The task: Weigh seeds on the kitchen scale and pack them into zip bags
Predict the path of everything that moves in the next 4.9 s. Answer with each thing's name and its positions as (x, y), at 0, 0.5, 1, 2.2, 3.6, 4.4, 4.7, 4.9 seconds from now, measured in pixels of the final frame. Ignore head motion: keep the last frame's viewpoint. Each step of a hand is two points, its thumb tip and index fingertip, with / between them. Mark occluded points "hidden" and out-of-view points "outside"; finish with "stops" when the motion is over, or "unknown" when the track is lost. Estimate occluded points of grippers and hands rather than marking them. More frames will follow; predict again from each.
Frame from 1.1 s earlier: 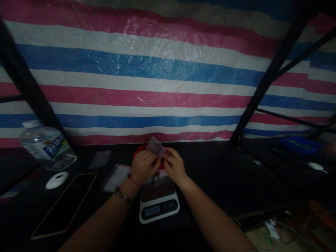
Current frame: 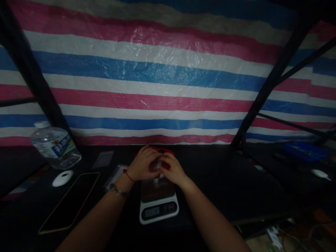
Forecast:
small clear zip bag: (158, 164) (143, 157) (151, 164) (135, 162) (129, 160) stops
small clear measuring cup: (156, 179) (157, 174) (161, 161) (159, 175) stops
left hand: (159, 171)/(163, 156) (149, 161)/(144, 150) (159, 172)/(156, 158) (127, 149)/(142, 149) (118, 151)/(133, 148) stops
right hand: (158, 167)/(156, 161) (156, 182)/(152, 172) (158, 168)/(161, 157) (156, 187)/(153, 172) unknown

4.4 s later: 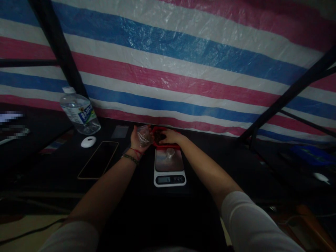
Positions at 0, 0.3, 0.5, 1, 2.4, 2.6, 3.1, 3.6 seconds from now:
right hand: (160, 144)/(159, 137) (164, 143)/(161, 139) (166, 142)/(162, 140) (169, 140)/(165, 140) (167, 143)/(165, 141) (169, 144)/(165, 142) (169, 140)/(167, 139) (172, 151)/(168, 151)

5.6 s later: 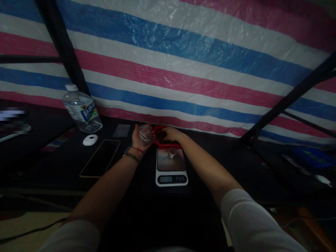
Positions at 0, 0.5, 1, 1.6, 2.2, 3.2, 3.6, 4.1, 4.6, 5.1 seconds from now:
right hand: (165, 140)/(161, 135) (167, 140)/(164, 137) (169, 138)/(166, 135) (171, 141)/(166, 139) (172, 138)/(168, 136) (173, 152)/(171, 153) (173, 153)/(168, 152) (172, 154)/(170, 152) (180, 139)/(172, 137) (173, 156)/(171, 148)

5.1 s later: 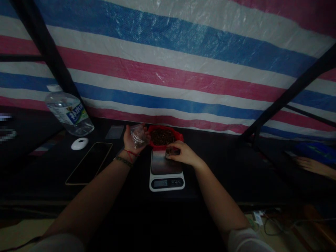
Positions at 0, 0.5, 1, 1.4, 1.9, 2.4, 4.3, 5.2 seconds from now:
small clear zip bag: (138, 136) (139, 136) (138, 135) (137, 135) (138, 136) (138, 135) (151, 135) (149, 134)
left hand: (128, 126)/(143, 124) (127, 126)/(143, 124) (127, 126)/(142, 124) (126, 126)/(141, 124) (127, 126)/(142, 124) (127, 125)/(142, 124) (151, 130)/(155, 125) (152, 133)/(151, 125)
right hand: (168, 158)/(166, 149) (170, 141)/(165, 138) (164, 140)/(162, 138) (164, 137)/(164, 135) (167, 136)/(165, 134) (168, 152)/(166, 149) (194, 135)/(193, 145) (190, 136)/(195, 142)

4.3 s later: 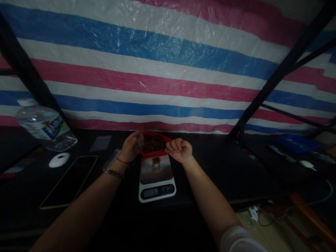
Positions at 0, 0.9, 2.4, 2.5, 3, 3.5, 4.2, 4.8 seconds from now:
small clear zip bag: (138, 143) (136, 143) (143, 144) (143, 144) (149, 150) (148, 148) (132, 149) (139, 136)
small clear measuring cup: (156, 162) (156, 162) (157, 162) (158, 158) (158, 148) (157, 146) (153, 165) (153, 165)
left hand: (137, 139)/(142, 132) (139, 142)/(138, 134) (150, 147)/(147, 137) (150, 147)/(147, 140) (157, 157)/(156, 144) (156, 153)/(154, 141) (124, 135)/(142, 139) (134, 138)/(141, 135)
right hand: (180, 139)/(181, 150) (177, 141)/(183, 146) (158, 170)/(153, 160) (158, 165)/(153, 156) (156, 153)/(157, 143) (158, 150)/(157, 136) (154, 157)/(150, 145) (146, 132)/(143, 133)

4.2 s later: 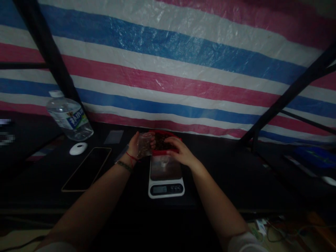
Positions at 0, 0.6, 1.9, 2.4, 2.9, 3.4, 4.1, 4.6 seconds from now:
small clear zip bag: (144, 144) (150, 132) (161, 143) (162, 144) (161, 146) (162, 143) (193, 151) (202, 155)
left hand: (139, 129)/(154, 135) (147, 133)/(153, 131) (157, 138)/(156, 138) (159, 140)/(159, 140) (161, 142)/(161, 142) (157, 138)/(157, 138) (156, 138)/(155, 139) (150, 134)/(151, 137)
right hand: (166, 154)/(162, 142) (159, 129)/(156, 129) (166, 138)/(166, 138) (165, 140)/(164, 140) (162, 142)/(161, 143) (168, 137)/(165, 138) (196, 144)/(195, 142) (173, 140)/(173, 135)

